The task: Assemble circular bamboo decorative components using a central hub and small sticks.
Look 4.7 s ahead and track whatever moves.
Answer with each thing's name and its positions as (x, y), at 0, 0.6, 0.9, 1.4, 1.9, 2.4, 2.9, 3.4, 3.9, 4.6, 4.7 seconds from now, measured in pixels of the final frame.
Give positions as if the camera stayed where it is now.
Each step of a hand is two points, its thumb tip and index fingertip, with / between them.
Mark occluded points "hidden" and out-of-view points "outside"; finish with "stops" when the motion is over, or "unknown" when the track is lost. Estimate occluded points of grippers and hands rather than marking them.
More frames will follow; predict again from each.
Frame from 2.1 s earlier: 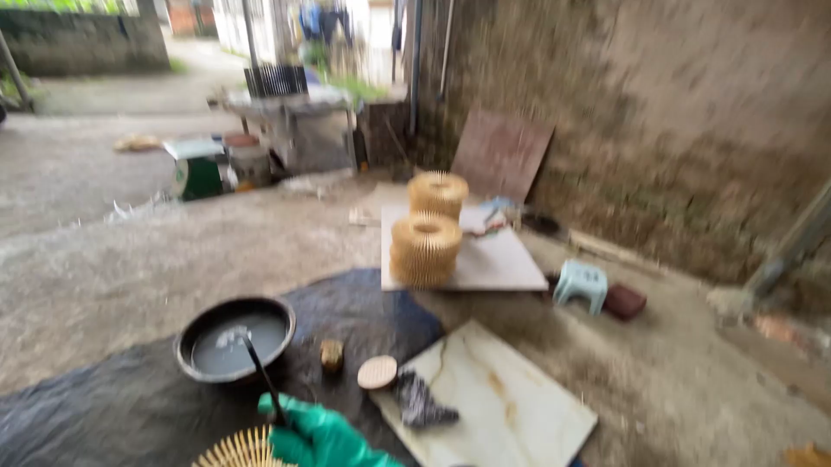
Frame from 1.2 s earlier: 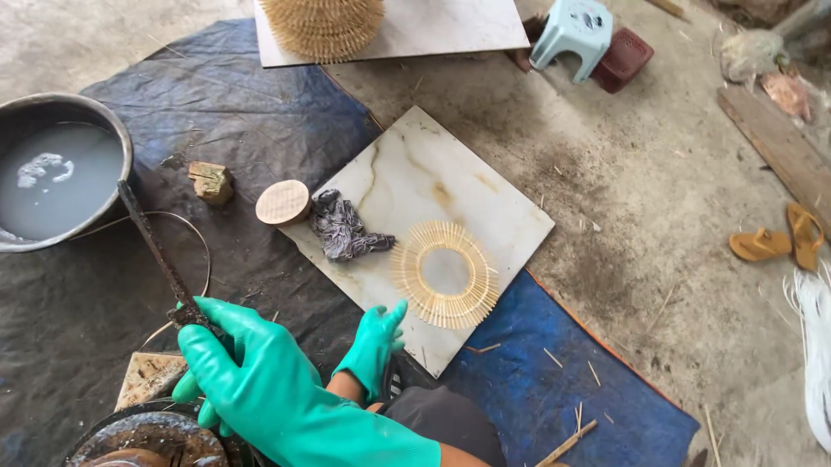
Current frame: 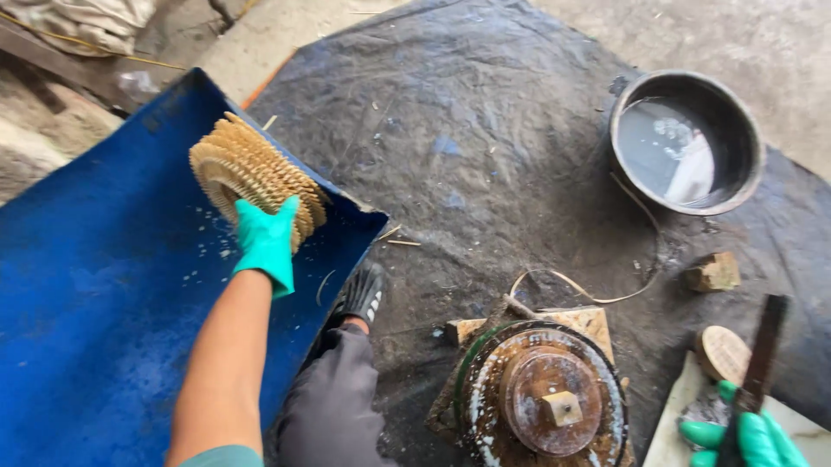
long dark metal knife: (749, 396) (717, 421) outside outside outside outside outside outside outside outside outside
spoked bamboo ring: (234, 184) (197, 280) (176, 245) (609, 455) (606, 429) (631, 430) outside outside outside outside outside
left hand: (298, 203)/(240, 199) (205, 297)/(202, 294) (216, 337)/(219, 323) (483, 383)/(491, 360) (509, 379)/(511, 365) (544, 413)/(543, 386) (575, 464)/(578, 436) outside/(578, 447) outside outside/(574, 456) outside/(574, 455)
right hand: (752, 425)/(729, 401) (732, 415)/(713, 393) (776, 448)/(758, 420) outside outside outside outside outside outside outside outside

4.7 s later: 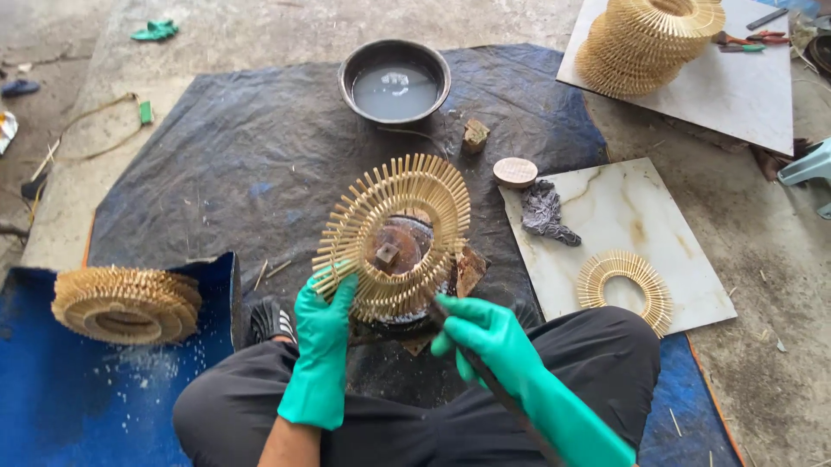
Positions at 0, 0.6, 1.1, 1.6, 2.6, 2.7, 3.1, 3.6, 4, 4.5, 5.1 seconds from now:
long dark metal knife: (467, 350) (456, 347) (468, 358) (459, 348) (461, 343) (468, 340) (467, 362) (462, 339) (455, 359) (460, 355) (450, 347)
right hand: (441, 339)/(425, 318) (443, 333)/(426, 310) (436, 340)/(421, 319) (442, 328)/(425, 306) (449, 320)/(431, 299) (445, 326)/(430, 299) (447, 323)/(435, 299) (445, 322)/(434, 298) (455, 314)/(445, 289) (450, 316)/(437, 292) (440, 326)/(422, 306)

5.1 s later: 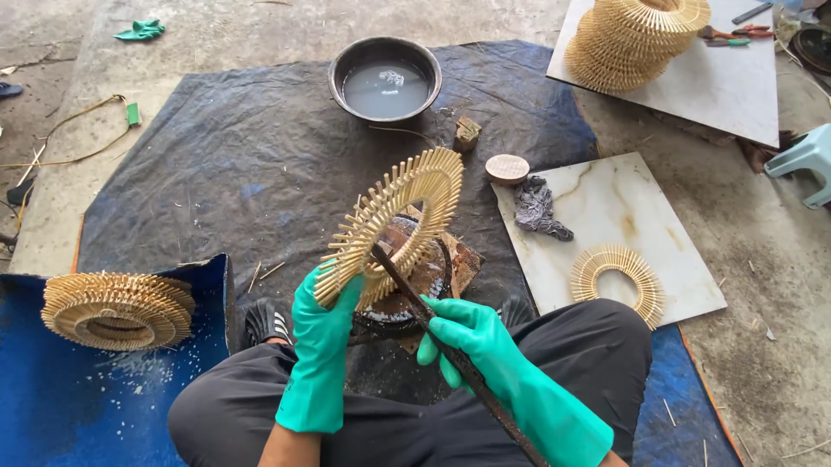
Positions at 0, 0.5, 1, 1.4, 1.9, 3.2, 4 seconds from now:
long dark metal knife: (448, 344) (459, 347) (462, 351) (455, 336) (463, 353) (436, 328) (425, 335)
right hand: (438, 322)/(420, 303) (438, 331)/(422, 314) (436, 324)/(421, 300) (441, 320)/(427, 302) (437, 335)/(421, 314) (435, 318)/(418, 302) (425, 333)/(409, 316)

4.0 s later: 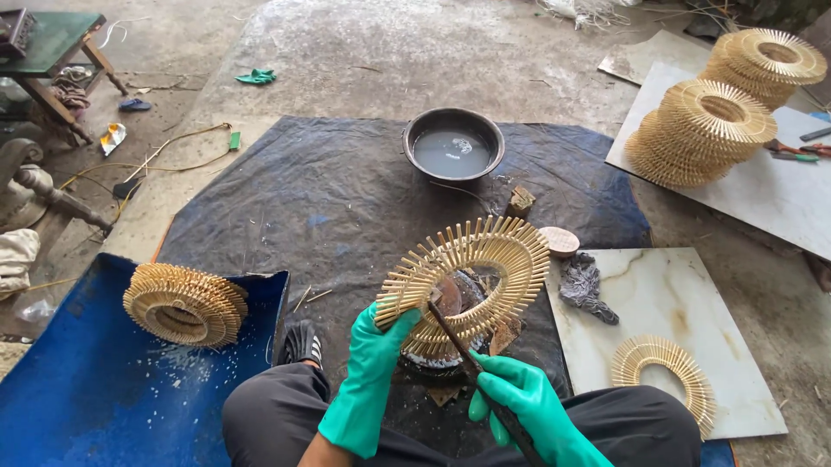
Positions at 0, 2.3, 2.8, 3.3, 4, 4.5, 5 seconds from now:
long dark metal knife: (480, 383) hidden hidden (476, 362) (473, 360) (494, 404) (490, 393)
spoked bamboo ring: (465, 285) (455, 282) (458, 277) (460, 286) (445, 279) (443, 272) (463, 280)
left hand: (414, 315)/(411, 297) (410, 313)/(407, 298) (410, 309)/(406, 295) (408, 313)/(404, 298) (403, 315)/(398, 299) (396, 313)/(391, 297) (407, 318)/(402, 300)

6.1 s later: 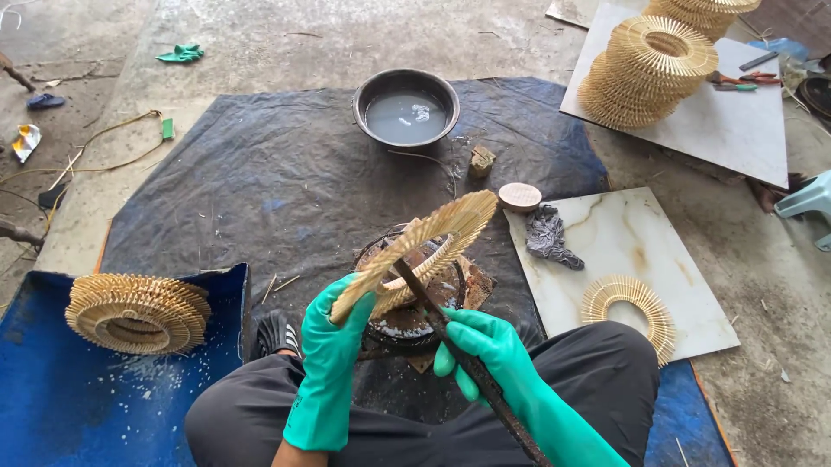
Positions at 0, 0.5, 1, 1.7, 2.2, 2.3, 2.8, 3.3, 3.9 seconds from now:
long dark metal knife: (461, 353) (457, 369) (459, 372) (464, 351) (481, 368) (505, 341) (487, 294) (467, 263) (460, 256)
spoked bamboo ring: (414, 256) (403, 254) (406, 256) (401, 255) (389, 246) (370, 237) (394, 282) (389, 270) (386, 268)
left hand: (369, 300)/(358, 281) (354, 294)/(347, 279) (356, 296)/(349, 280) (359, 299)/(352, 283) (347, 299)/(339, 284) (335, 296)/(327, 282) (368, 342)/(381, 314) (350, 287)/(327, 273) (348, 288)/(332, 281)
right hand: (451, 329)/(431, 317) (446, 338)/(430, 320) (447, 334)/(430, 323) (448, 333)/(435, 315) (455, 340)/(436, 324) (479, 316)/(462, 302) (469, 254)/(460, 267) (440, 249)/(447, 258) (435, 241)/(446, 251)

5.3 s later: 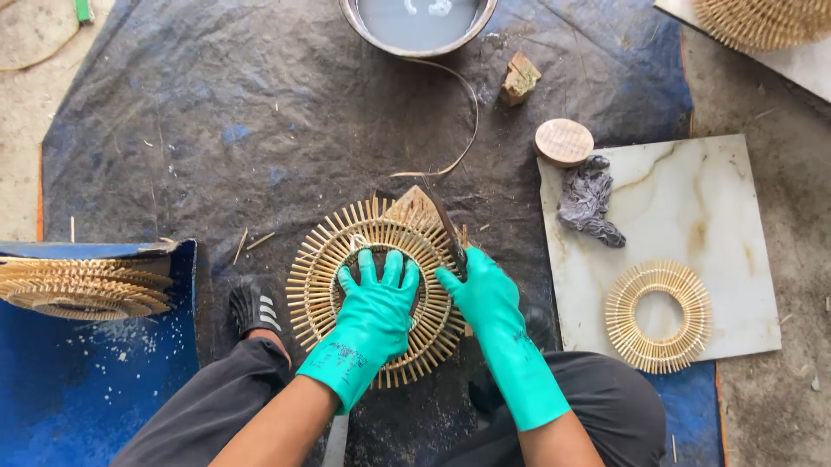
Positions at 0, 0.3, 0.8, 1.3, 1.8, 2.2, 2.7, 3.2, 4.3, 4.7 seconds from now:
long dark metal knife: (465, 272) (506, 292) (507, 388) (484, 398) (502, 396) (503, 411) (494, 386) (510, 399) (513, 429) (504, 404)
spoked bamboo ring: (377, 291) (382, 295) (385, 297) (384, 297) (384, 297) (392, 298) (403, 301) (399, 303) (410, 310) (412, 310)
left hand: (414, 324)/(412, 264) (407, 333)/(394, 270) (404, 333)/(374, 275) (408, 329)/(374, 279) (412, 327)/(372, 280) (404, 331)/(381, 281) (431, 324)/(405, 269) (428, 328)/(406, 273) (433, 337)/(393, 282) (436, 334)/(396, 280)
right hand: (441, 276)/(472, 255) (477, 282)/(498, 267) (505, 373)/(504, 342) (479, 378)/(479, 348) (497, 386)/(495, 359) (508, 397)/(504, 372) (488, 366)/(484, 344) (512, 376)/(506, 354) (523, 374)/(520, 349) (495, 379)/(490, 358)

